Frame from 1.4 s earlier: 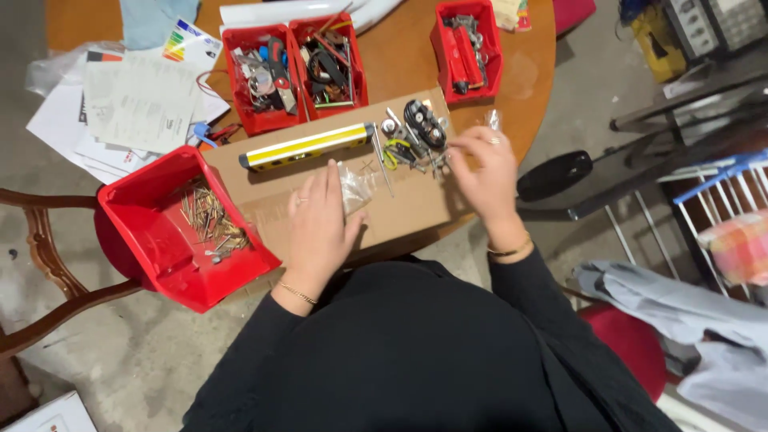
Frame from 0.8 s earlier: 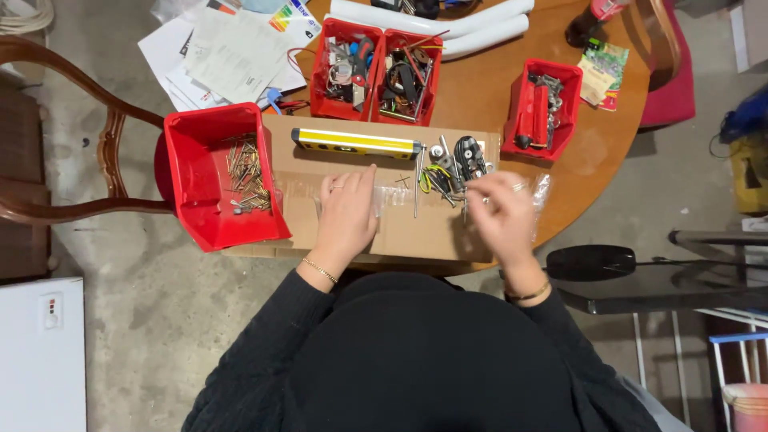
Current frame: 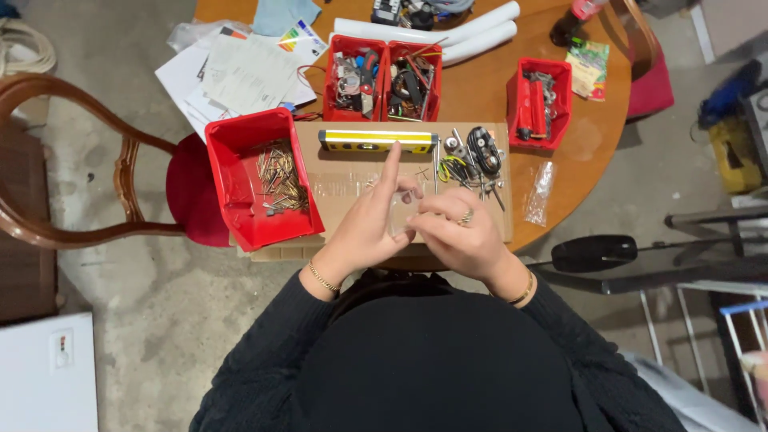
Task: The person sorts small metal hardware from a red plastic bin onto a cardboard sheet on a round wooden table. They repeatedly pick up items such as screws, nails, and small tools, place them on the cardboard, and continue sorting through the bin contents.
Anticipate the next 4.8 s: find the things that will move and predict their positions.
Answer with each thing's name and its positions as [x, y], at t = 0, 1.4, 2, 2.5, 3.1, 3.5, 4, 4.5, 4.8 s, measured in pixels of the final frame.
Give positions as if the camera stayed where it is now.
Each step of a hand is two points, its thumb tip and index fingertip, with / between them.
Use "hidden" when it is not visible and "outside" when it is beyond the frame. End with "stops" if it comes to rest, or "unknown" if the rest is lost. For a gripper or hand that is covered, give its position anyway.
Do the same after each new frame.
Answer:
clear plastic zip bag: [404, 211] [474, 188] [482, 205] [475, 209] [461, 207] [470, 200] [451, 198] [488, 194] [488, 195]
small whitish plastic packet: hidden [498, 146] [495, 156] [496, 159] [528, 137] [496, 189] hidden hidden hidden
long thin screw: hidden hidden hidden hidden hidden hidden [534, 201] [495, 201] [494, 202]
left hand: [413, 229]/[399, 145] [489, 203]/[461, 138] [500, 212]/[460, 159] [492, 220]/[459, 164] [479, 220]/[445, 163] [486, 199]/[453, 158] [478, 202]/[429, 150] [508, 201]/[475, 147] [508, 199]/[470, 154]
right hand: [419, 218]/[412, 221] [499, 150]/[496, 134] [496, 164]/[494, 144] [497, 170]/[496, 151] [533, 134]/[541, 124] [502, 194]/[519, 192] [592, 153]/[586, 153] [493, 208]/[498, 201] [493, 209]/[494, 204]

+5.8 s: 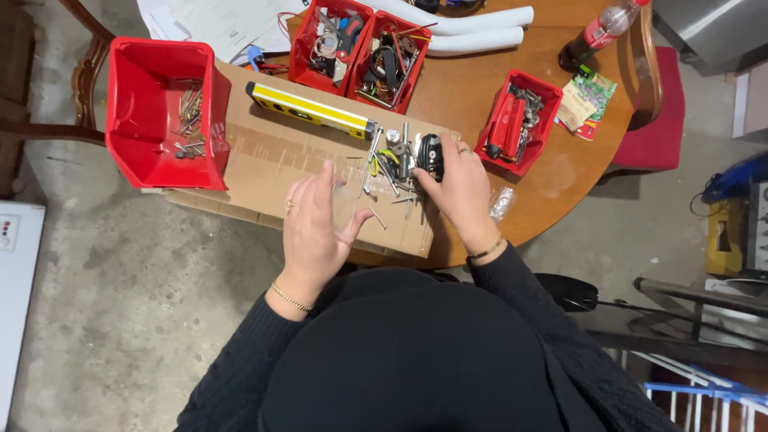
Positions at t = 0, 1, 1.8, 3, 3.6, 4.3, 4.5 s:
clear plastic zip bag: [346, 206] [296, 188] [329, 183] [310, 204] [309, 202] [294, 203] [291, 196]
black oval multi-tool: [430, 157] [334, 165] stops
small metal washer: hidden [414, 143] [433, 139] [434, 142] [361, 177] hidden hidden
left hand: [372, 210]/[327, 162] [325, 193]/[280, 140] [357, 186]/[318, 130] [340, 203]/[295, 152] [339, 213]/[293, 145] [320, 207]/[293, 144] [319, 208]/[293, 142]
right hand: [418, 172]/[442, 135] [335, 183]/[342, 151] [435, 157]/[443, 141] [445, 145]/[449, 130] [412, 163]/[417, 167] [280, 200]/[286, 209] [276, 197]/[280, 204]

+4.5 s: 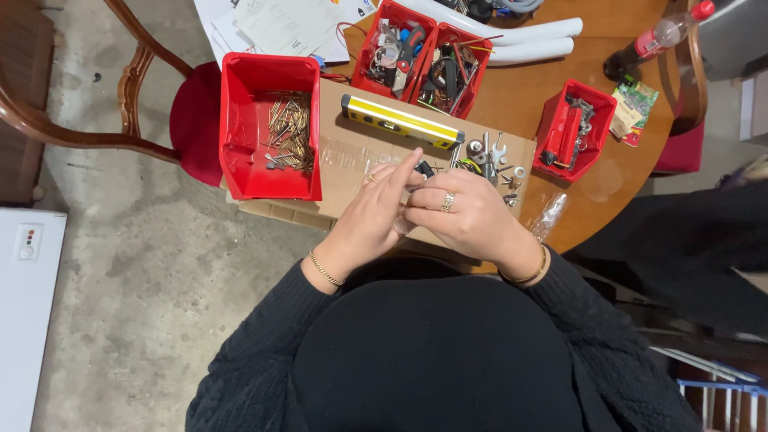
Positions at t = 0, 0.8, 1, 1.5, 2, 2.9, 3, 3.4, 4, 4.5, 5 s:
clear plastic zip bag: [406, 206] [456, 198] [469, 197] [477, 202] [473, 207] [445, 215] [439, 211] [434, 211] [442, 217] [438, 210] [427, 213]
small flat silver wrench: [496, 158] [496, 158] [496, 158] [496, 158] [496, 158] [491, 155] [488, 152] [487, 152] [485, 154] [486, 147] [481, 154]
left hand: [427, 218]/[417, 154] [472, 213]/[463, 147] [484, 212]/[473, 147] [490, 215]/[476, 159] [489, 218]/[473, 166] [460, 226]/[444, 173] [456, 225]/[440, 171] [449, 224]/[436, 170] [457, 227]/[437, 176] [456, 223]/[431, 170] [444, 224]/[424, 168]
right hand: [413, 209]/[411, 215] [516, 161]/[518, 152] [501, 163]/[507, 150] [493, 163]/[500, 147] [498, 159]/[497, 152] [494, 154]/[501, 140] [491, 155]/[497, 141] [489, 155]/[493, 144] [491, 157]/[489, 150] [495, 154]/[500, 145] [484, 156]/[490, 138]

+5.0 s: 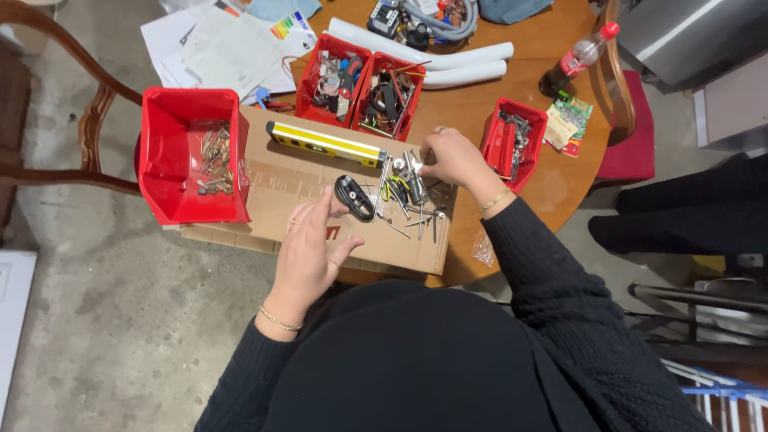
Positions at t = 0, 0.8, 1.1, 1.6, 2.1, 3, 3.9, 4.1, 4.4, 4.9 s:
clear plastic zip bag: [340, 228] [330, 223] [324, 220] [327, 220] [326, 222] [332, 215] [325, 215] [317, 217] [316, 214] [328, 208]
small flat silver wrench: [414, 170] [414, 171] [413, 172] [412, 172] [415, 170] [412, 164] [403, 159] [404, 165] [413, 163] [424, 145]
left hand: [362, 238]/[329, 185] [352, 234]/[322, 179] [348, 232]/[316, 177] [350, 232]/[320, 178] [351, 234]/[318, 178] [353, 226]/[322, 171] [346, 228]/[316, 174] [340, 231]/[310, 177] [338, 225]/[308, 171] [353, 223]/[323, 166]
right hand: [420, 172]/[425, 155] [422, 183]/[422, 160] [420, 182]/[420, 162] [424, 175]/[423, 166] [421, 160]/[419, 144] [410, 158]/[405, 139] [394, 153]/[393, 146] [394, 153]/[392, 146] [412, 156]/[414, 143] [428, 138]/[433, 131]

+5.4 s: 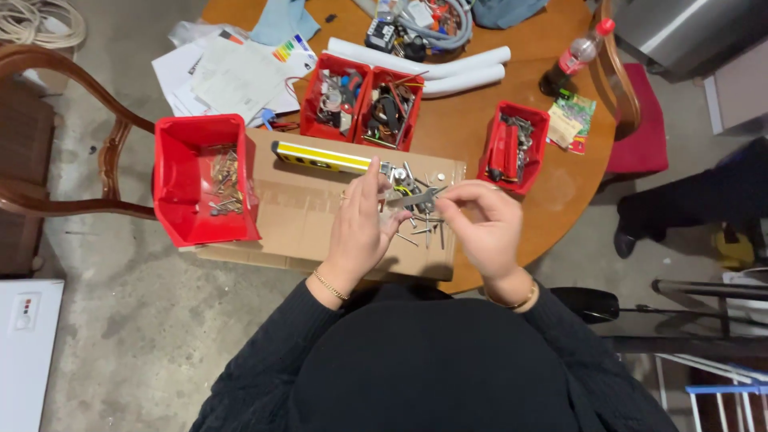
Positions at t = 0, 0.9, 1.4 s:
clear plastic zip bag: [389, 206] [399, 231] [366, 232]
left hand: [410, 214]/[374, 161] [416, 236]/[374, 196] [387, 233]/[342, 193]
right hand: [432, 201]/[443, 198] [462, 178]/[462, 170] [451, 200]/[453, 188]

